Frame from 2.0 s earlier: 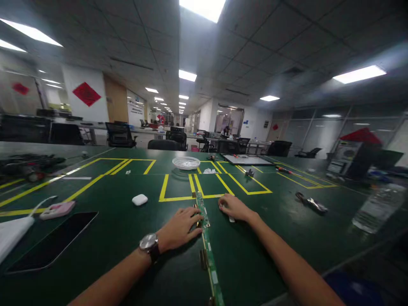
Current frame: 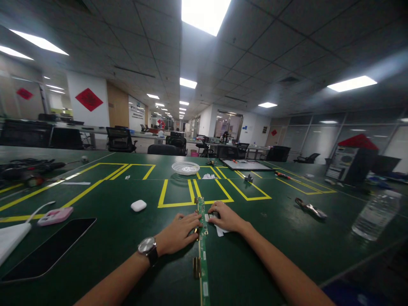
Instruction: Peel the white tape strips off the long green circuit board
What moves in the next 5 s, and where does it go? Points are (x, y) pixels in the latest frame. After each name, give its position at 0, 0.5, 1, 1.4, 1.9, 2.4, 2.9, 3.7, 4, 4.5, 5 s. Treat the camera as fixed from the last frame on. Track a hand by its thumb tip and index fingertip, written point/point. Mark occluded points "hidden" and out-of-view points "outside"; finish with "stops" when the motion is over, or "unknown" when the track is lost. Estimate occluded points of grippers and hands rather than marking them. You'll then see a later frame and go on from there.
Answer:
long green circuit board: (203, 248) (204, 251) (204, 252) (203, 251) (202, 243) (209, 204) (207, 203) (193, 237) (196, 248) (196, 254) (199, 253)
small white tape strip: hidden hidden hidden hidden hidden hidden hidden hidden hidden (217, 212) (202, 222)
left hand: (200, 234)/(205, 228) (199, 234)/(205, 228) (200, 234)/(205, 228) (199, 234)/(206, 227) (191, 212)/(195, 210) (189, 216)/(194, 215) (193, 225)/(197, 221) (189, 214)/(193, 210) (198, 233)/(201, 216) (195, 231)/(199, 221) (198, 232)/(199, 222)
right hand: (209, 220)/(208, 214) (209, 220)/(206, 216) (209, 219)/(206, 216) (209, 219)/(206, 216) (212, 214)/(200, 214) (227, 206)/(228, 202) (226, 212)/(228, 201) (207, 223)/(202, 217) (207, 217)/(203, 214) (220, 214)/(216, 212) (204, 225)/(202, 222)

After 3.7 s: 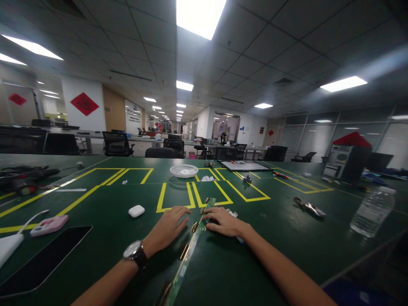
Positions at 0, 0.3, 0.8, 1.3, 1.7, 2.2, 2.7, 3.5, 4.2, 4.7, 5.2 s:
long green circuit board: (193, 242) (196, 253) (196, 260) (199, 259) (197, 260) (195, 259) (195, 254) (205, 211) (201, 213) (200, 250) (202, 254)
small white tape strip: hidden hidden (217, 215) (202, 226) (200, 226) (200, 227) hidden hidden hidden hidden hidden
left hand: (188, 219)/(192, 214) (198, 237)/(201, 220) (195, 236)/(198, 226) (198, 237)/(198, 226) (198, 237)/(200, 225) (198, 236)/(201, 224) (189, 216)/(192, 210) (182, 220)/(185, 215) (182, 218)/(185, 216) (194, 228)/(197, 217) (198, 238)/(200, 224)
right hand: (207, 227)/(201, 221) (206, 221)/(203, 218) (219, 217)/(216, 215) (204, 229)/(201, 226) (204, 230)/(202, 228) (203, 231)/(203, 230) (203, 226)/(191, 228) (222, 214)/(222, 205) (217, 211)/(215, 207) (203, 232)/(197, 224) (221, 216)/(218, 215)

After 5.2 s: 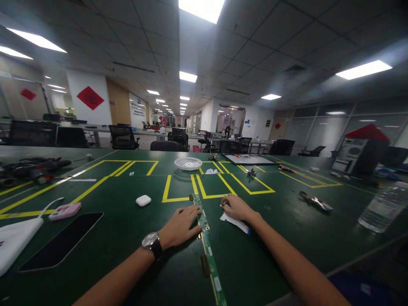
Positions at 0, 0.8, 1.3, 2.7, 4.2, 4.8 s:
long green circuit board: (207, 242) (206, 242) (202, 240) (207, 211) stops
small white tape strip: (222, 207) (207, 213) (206, 214) hidden hidden hidden
left hand: (203, 227)/(204, 215) (203, 226)/(205, 213) (203, 225)/(206, 212) (194, 221)/(201, 215) stops
right hand: (224, 207)/(222, 206) (210, 216)/(207, 213) (210, 217)/(210, 216) (221, 206)/(217, 201) (225, 207)/(219, 198) (227, 212)/(220, 200)

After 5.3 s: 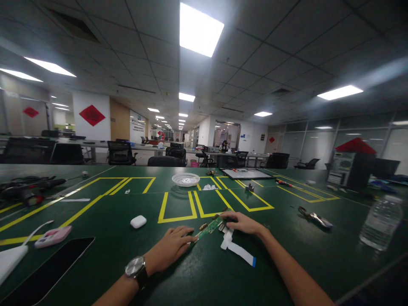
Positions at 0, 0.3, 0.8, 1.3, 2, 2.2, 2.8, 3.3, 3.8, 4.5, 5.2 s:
long green circuit board: (206, 230) (197, 236) (199, 267) (201, 271) (202, 275) (202, 274) (200, 277) (198, 272) (190, 241) (204, 226) (207, 224)
small white tape strip: hidden hidden hidden (220, 229) (202, 240) (200, 241) (199, 244) (200, 244) hidden hidden hidden
left hand: (191, 245)/(199, 241) (192, 239)/(199, 231) (193, 251)/(197, 230) (196, 252)/(191, 231) (199, 255)/(192, 234) (199, 255)/(193, 233) (199, 255)/(197, 228) (199, 253)/(199, 228) (185, 224)/(188, 218) (188, 240)/(192, 233) (188, 239)/(193, 233)
right hand: (226, 225)/(220, 217) (215, 226)/(213, 220) (195, 256)/(190, 245) (224, 233)/(221, 227) (206, 244)/(202, 239) (204, 248)/(200, 239) (204, 247)/(203, 246) (202, 246)/(199, 244) (219, 222)/(212, 222) (223, 229)/(221, 218) (223, 225)/(221, 217)

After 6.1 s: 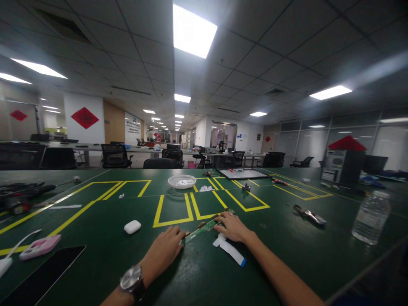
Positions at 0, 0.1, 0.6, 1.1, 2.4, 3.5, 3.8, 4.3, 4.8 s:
long green circuit board: (201, 229) (199, 230) (197, 232) (195, 234) (194, 232) (200, 270) (200, 270) (202, 270) (202, 273)
small white tape strip: hidden hidden hidden hidden hidden (215, 227) (212, 234) stops
left hand: (181, 244)/(187, 237) (178, 245)/(181, 240) (173, 247)/(171, 245) (165, 244)/(168, 247) (167, 240)/(171, 239) (205, 257)/(203, 264) (204, 253)/(211, 245) stops
right hand: (215, 227)/(213, 220) (215, 227)/(214, 220) (215, 228)/(214, 220) (215, 228)/(214, 220) (218, 220)/(217, 217) (216, 228)/(216, 227) (217, 236)/(214, 234) (215, 239)/(214, 235) (214, 239)/(215, 237)

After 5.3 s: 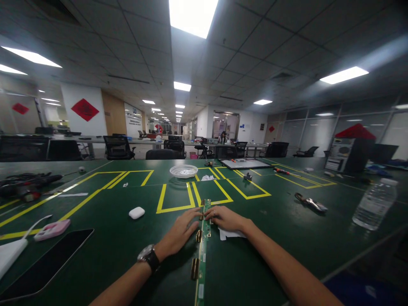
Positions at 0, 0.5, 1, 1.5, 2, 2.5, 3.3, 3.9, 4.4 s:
long green circuit board: (203, 242) (218, 199) (218, 199) (217, 200) (217, 200) (217, 200) (217, 200) (209, 209) (203, 241)
left hand: (198, 222)/(204, 216) (194, 230)/(199, 227) (195, 235)/(201, 233) (195, 234)/(201, 233) (194, 234)/(200, 232) (194, 235)/(200, 232) (194, 234)/(201, 233) (192, 225)/(199, 224) (196, 235)/(203, 229)
right hand: (211, 219)/(204, 221) (233, 203)/(234, 200) (230, 206)/(234, 199) (230, 208)/(233, 199) (229, 208)/(233, 199) (227, 207)/(233, 199) (226, 203)/(229, 200) (218, 209)/(216, 207) (207, 220)/(205, 218)

